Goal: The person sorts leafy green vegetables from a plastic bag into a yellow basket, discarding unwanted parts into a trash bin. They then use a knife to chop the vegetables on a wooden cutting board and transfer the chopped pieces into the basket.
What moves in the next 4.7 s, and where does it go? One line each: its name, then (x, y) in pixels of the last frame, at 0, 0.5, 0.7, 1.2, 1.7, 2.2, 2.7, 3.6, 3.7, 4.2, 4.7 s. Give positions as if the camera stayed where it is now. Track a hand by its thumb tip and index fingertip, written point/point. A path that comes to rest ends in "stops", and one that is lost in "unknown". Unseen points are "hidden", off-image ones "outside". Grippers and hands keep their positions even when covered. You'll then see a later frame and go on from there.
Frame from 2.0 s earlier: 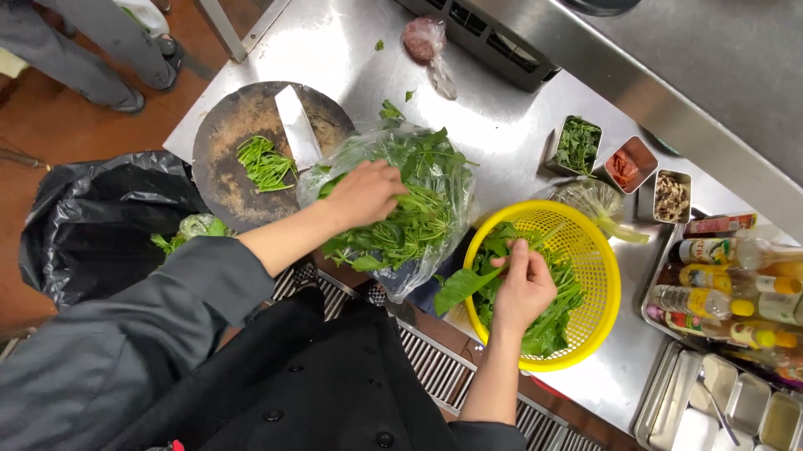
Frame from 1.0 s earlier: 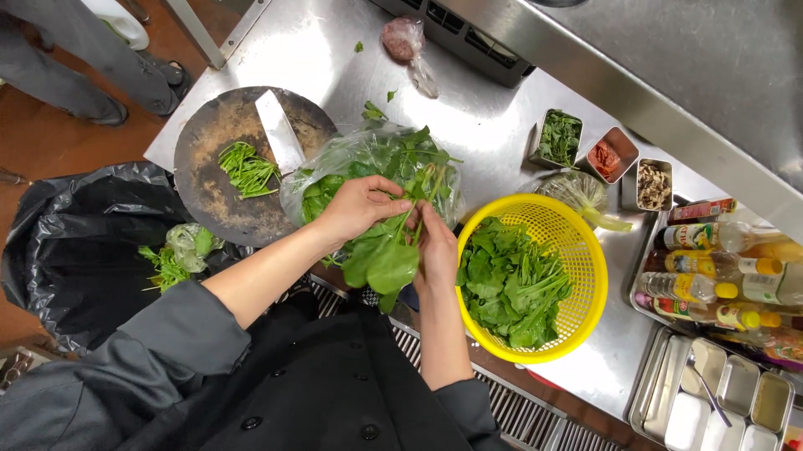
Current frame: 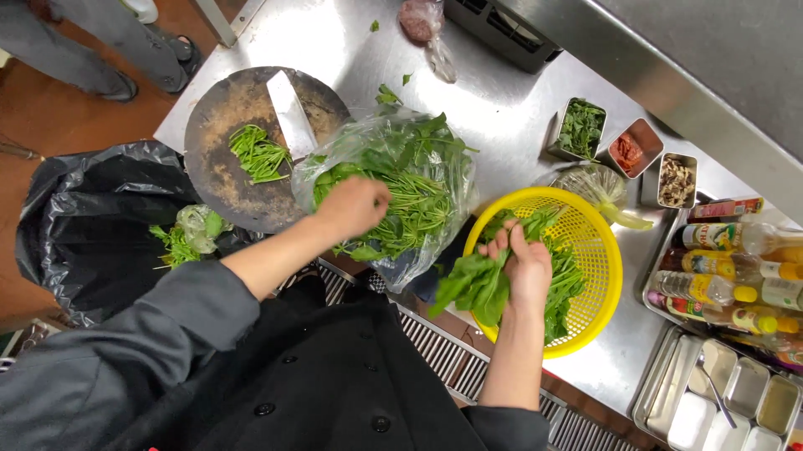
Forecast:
bunch of leafy greens: (489, 273) (479, 287) (474, 281) (392, 183) (412, 185) (412, 189) (409, 194) (365, 193) (359, 188) (350, 172) (372, 171)
small green leaf: hidden hidden hidden hidden hidden (344, 197) (96, 209) hidden hidden hidden hidden
left hand: (384, 208)/(389, 205) (401, 229)/(407, 212) (400, 183)/(400, 168) (401, 150)/(406, 119) (405, 202)/(391, 191) (357, 196)/(360, 197) (125, 225)/(116, 223) (334, 199)/(331, 201) (298, 202)/(299, 204) (254, 234)/(254, 240) (262, 245)/(267, 241)
right hand: (517, 225)/(504, 229) (484, 243)/(484, 270) (476, 233)/(470, 251) (392, 166)/(397, 157) (423, 161)/(420, 162) (451, 154)/(443, 154) (459, 162)/(449, 165) (374, 150)/(354, 149) (380, 143)/(360, 145) (392, 129)/(370, 130) (436, 128)/(411, 132)

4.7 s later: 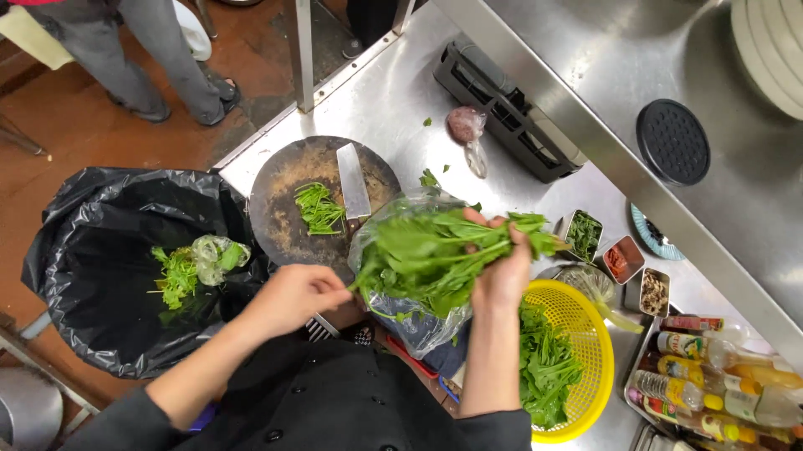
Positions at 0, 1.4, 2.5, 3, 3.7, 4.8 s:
bunch of leafy greens: (452, 251) (480, 336) (480, 380) (434, 319) (450, 367) (465, 366)
left hand: (346, 298)/(346, 294) (460, 291)/(474, 288) (399, 313)/(392, 309) (420, 288)/(421, 290) (414, 271)/(394, 261) (434, 290)/(427, 284)
right hand: (512, 228)/(493, 227) (471, 302)/(467, 309) (514, 349)/(497, 375) (429, 285)/(426, 288) (476, 342)/(478, 352) (486, 343)/(475, 346)

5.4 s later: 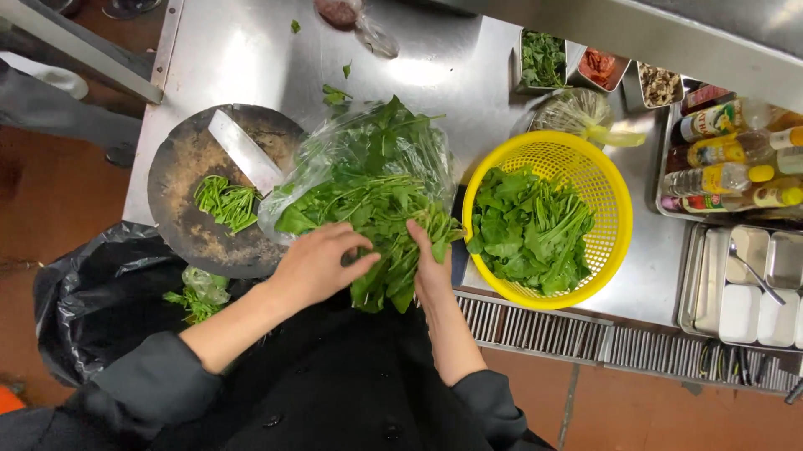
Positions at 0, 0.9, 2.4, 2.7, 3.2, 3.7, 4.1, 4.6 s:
cleaver with wooden handle: (248, 154) (248, 154) (248, 154) (261, 161) (237, 150) (245, 239) (240, 205) (257, 199)
bunch of leafy greens: (404, 248) (379, 243) (70, 328) (117, 289) (56, 306) (28, 339) (116, 297) (192, 240)
pile of cut green stems: (227, 202) (227, 202) (227, 202) (227, 202) (227, 202) (203, 243) hidden hidden
left hand: (372, 259)/(368, 251) (347, 238)/(357, 203) (92, 327)/(76, 312) (137, 294)/(111, 277) (82, 302)/(59, 307) (45, 337)/(29, 350) (141, 299)/(120, 293) (227, 241)/(206, 204)
right hand: (409, 218)/(433, 224) (426, 194)/(413, 171) (209, 254)/(210, 235) (289, 218)/(299, 196) (262, 209)/(274, 201) (259, 282)/(264, 272) (254, 254)/(266, 246) (266, 254)/(279, 250)

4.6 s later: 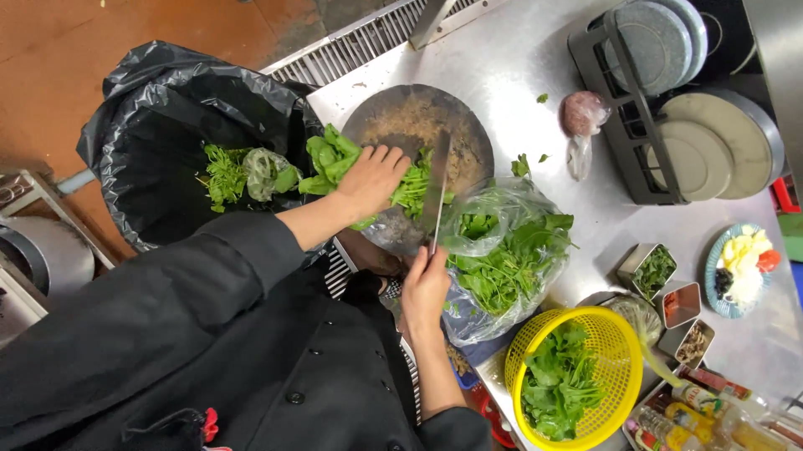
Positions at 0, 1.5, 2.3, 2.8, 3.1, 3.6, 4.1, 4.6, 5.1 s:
cleaver with wooden handle: (437, 194) (443, 206) (403, 162) stops
bunch of leafy greens: (364, 175) (315, 183) (209, 125) (470, 233) (580, 376) (553, 369) (548, 368) (558, 383) (573, 399)
left hand: (385, 200)/(404, 164) (342, 180)/(341, 157) (218, 84)/(209, 71) (530, 250)/(520, 220) (657, 417)/(644, 375) (602, 362)/(616, 351) (536, 413)/(570, 373) (572, 408)/(590, 380) (591, 441)/(622, 423)
right hand: (423, 247)/(426, 247) (425, 249)/(428, 256) (391, 223)/(405, 203) (433, 312)/(431, 302) (491, 400)/(485, 388) outside/(511, 440) outside outside outside/(478, 444)

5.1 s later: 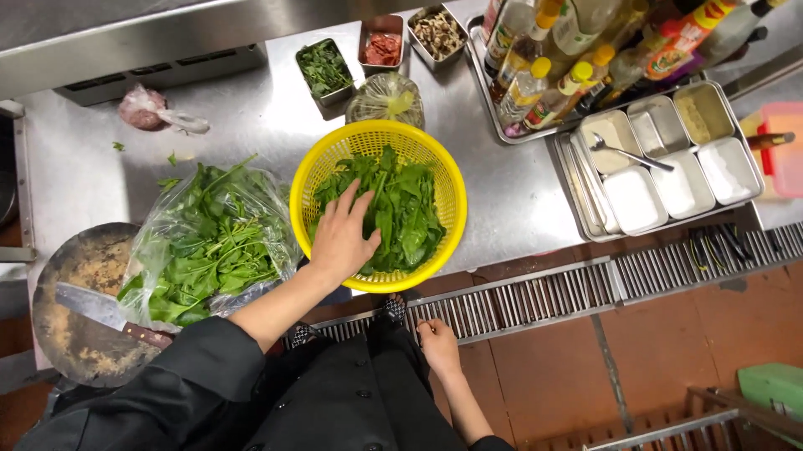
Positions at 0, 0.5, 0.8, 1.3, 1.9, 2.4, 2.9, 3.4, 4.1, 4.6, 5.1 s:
clear plastic bag of greens: (213, 248) (213, 248) (213, 248) (213, 248) (213, 248) (213, 248) (213, 248) (217, 252) (225, 239) (218, 238) (188, 247)
green leaf with stalk: hidden hidden hidden hidden hidden (436, 210) (237, 320) (79, 410) hidden hidden hidden
left hand: (381, 236)/(375, 193) (396, 281)/(407, 235) (412, 253)/(405, 248) (380, 250)/(391, 234) (351, 260)/(346, 255) (372, 182)/(366, 182) (222, 314)/(223, 307) (88, 410)/(77, 405) (151, 222)/(146, 205) (180, 213)/(189, 208) (150, 268)/(169, 263)
right hand: (423, 324)/(416, 328) (430, 344)/(427, 357) (429, 337)/(420, 341) (416, 233)/(425, 229) (413, 225)/(419, 228) (443, 224)/(445, 220) (292, 304)/(293, 301) (249, 318)/(280, 330) (244, 247)/(258, 248) (206, 261)/(207, 257) (220, 267)/(224, 253)

